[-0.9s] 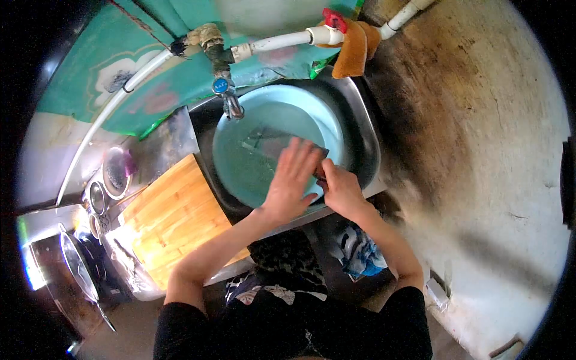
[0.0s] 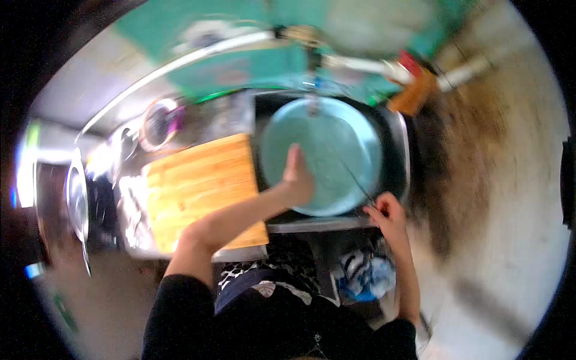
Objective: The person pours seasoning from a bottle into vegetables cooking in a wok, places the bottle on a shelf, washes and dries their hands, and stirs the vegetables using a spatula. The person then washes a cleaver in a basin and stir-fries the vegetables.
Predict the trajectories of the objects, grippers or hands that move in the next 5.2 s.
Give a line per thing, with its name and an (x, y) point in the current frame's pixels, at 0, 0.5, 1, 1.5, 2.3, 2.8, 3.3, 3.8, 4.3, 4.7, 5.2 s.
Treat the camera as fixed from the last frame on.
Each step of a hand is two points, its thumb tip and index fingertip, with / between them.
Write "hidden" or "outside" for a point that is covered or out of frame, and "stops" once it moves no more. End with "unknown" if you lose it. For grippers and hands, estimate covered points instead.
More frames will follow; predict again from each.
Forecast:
steel cleaver: (360, 186) (262, 164) (196, 191) stops
metal spatula: hidden (80, 226) (80, 226) (80, 226) (66, 225) (68, 224) (81, 181) (69, 220) (74, 237) (66, 203) (70, 220)
chopped green vegetables: hidden (86, 206) (86, 206) (86, 206) (74, 215) (75, 206) (95, 191) (76, 206) (74, 213) (82, 203) (78, 207)
left hand: (323, 197)/(324, 183) (292, 223)/(292, 214) (152, 298)/(150, 292) (160, 313)/(164, 311) (81, 258)/(89, 258) (80, 257)/(85, 262) stops
right hand: (369, 210)/(378, 210) (285, 209)/(291, 208) (201, 229)/(196, 224) (92, 264)/(84, 263) (62, 250)/(62, 248) (58, 236)/(60, 234) (65, 181)/(67, 184) (59, 233)/(61, 232) (71, 261)/(71, 261) (60, 221)/(60, 217) (63, 239)/(64, 235)

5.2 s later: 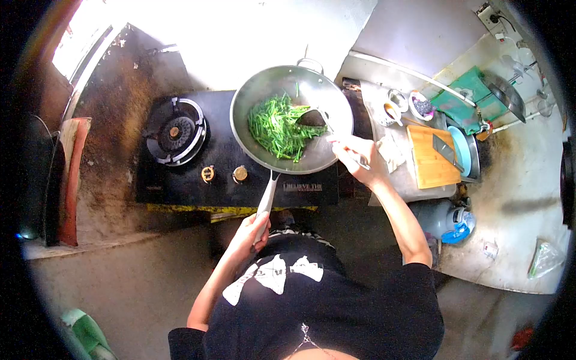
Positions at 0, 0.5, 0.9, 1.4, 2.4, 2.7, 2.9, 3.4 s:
metal spatula: (329, 129) (291, 85) (305, 131) (306, 150) (299, 143) (274, 121) (264, 93) (287, 132)
chopped green vegetables: (281, 127) (282, 126) (286, 135) (278, 129) (287, 116) (284, 130) (286, 126) (277, 121)
right hand: (339, 147)/(334, 141) (315, 68)/(308, 75) (351, 137)/(348, 149) (318, 178)/(319, 179) (316, 158)/(310, 155) (265, 107)/(273, 116) (262, 68)/(264, 79) (271, 120)/(282, 123)

